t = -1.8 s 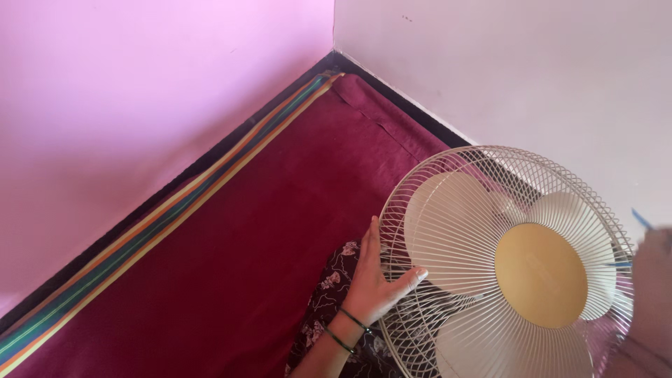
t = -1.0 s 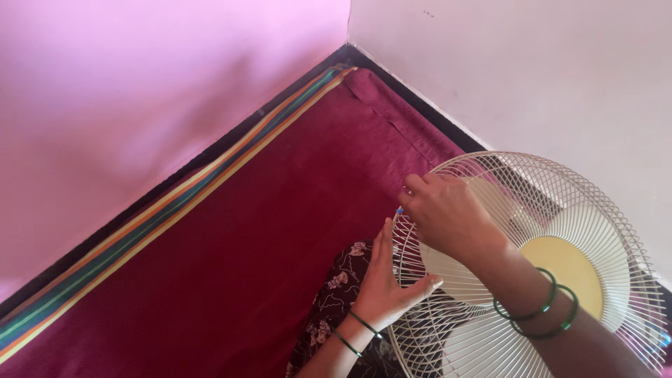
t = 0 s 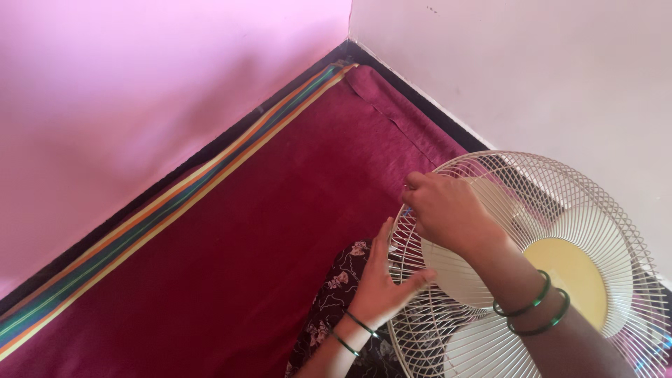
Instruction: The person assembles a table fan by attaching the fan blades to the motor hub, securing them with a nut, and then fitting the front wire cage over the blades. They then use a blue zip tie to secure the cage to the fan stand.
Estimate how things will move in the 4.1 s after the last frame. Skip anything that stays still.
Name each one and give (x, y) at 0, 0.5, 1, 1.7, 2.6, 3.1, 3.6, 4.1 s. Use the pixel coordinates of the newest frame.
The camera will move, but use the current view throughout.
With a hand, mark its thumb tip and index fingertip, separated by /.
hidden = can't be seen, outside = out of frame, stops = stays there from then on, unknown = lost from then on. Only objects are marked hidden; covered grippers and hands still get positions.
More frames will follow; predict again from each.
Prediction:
left hand: (436, 277)/(388, 219) (394, 218)/(404, 208) (398, 213)/(406, 202) (397, 208)/(397, 203) (376, 193)/(375, 185) (378, 190)/(380, 187) (382, 185)/(384, 183) (400, 199)/(405, 194)
right hand: (421, 212)/(412, 206) (419, 199)/(411, 199) (414, 201)/(411, 203) (412, 198)/(404, 196) (415, 201)/(411, 197) (416, 200)/(412, 198) (413, 193)/(409, 187) (417, 180)/(408, 162)

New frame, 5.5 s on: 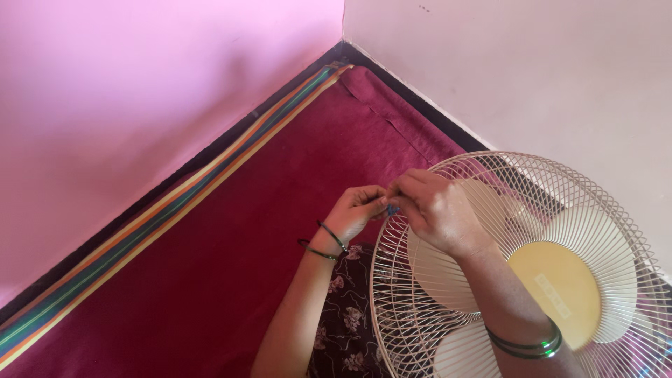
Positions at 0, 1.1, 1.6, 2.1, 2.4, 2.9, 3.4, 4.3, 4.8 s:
blue zip tie: (392, 209) (395, 202) (395, 195) (387, 209) stops
left hand: (389, 199)/(395, 203) (387, 209)/(392, 197) (383, 209)/(386, 202) (380, 203)/(380, 211) (380, 203)/(384, 208) (384, 212)/(389, 214) (372, 199)/(374, 207) (378, 195)/(382, 205) (375, 206)/(377, 193)
right hand: (395, 198)/(394, 193) (396, 189)/(399, 187) (398, 191)/(400, 188) (403, 204)/(399, 199) (390, 214)/(397, 204) (397, 210)/(401, 206) (392, 216)/(397, 204) (387, 215)/(397, 204) (398, 203)/(404, 199)

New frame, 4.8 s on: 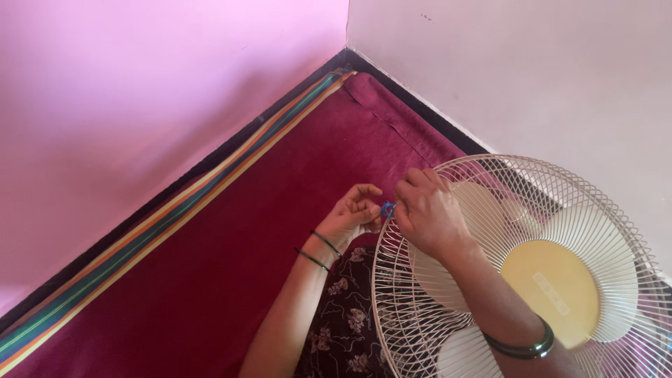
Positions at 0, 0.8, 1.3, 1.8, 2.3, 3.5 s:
white table fan with wire cage: (523, 285) (522, 285) (522, 287) (518, 285) (522, 287) (503, 302)
left hand: (375, 207)/(377, 195) (380, 222)/(388, 214) (377, 216)/(383, 210) (382, 212)/(388, 209) (382, 215)/(385, 211) (404, 238)/(390, 207)
right hand: (398, 204)/(403, 200) (400, 208)/(402, 196) (401, 203)/(409, 198) (381, 213)/(389, 211) (383, 214)/(390, 207) outside/(662, 367)

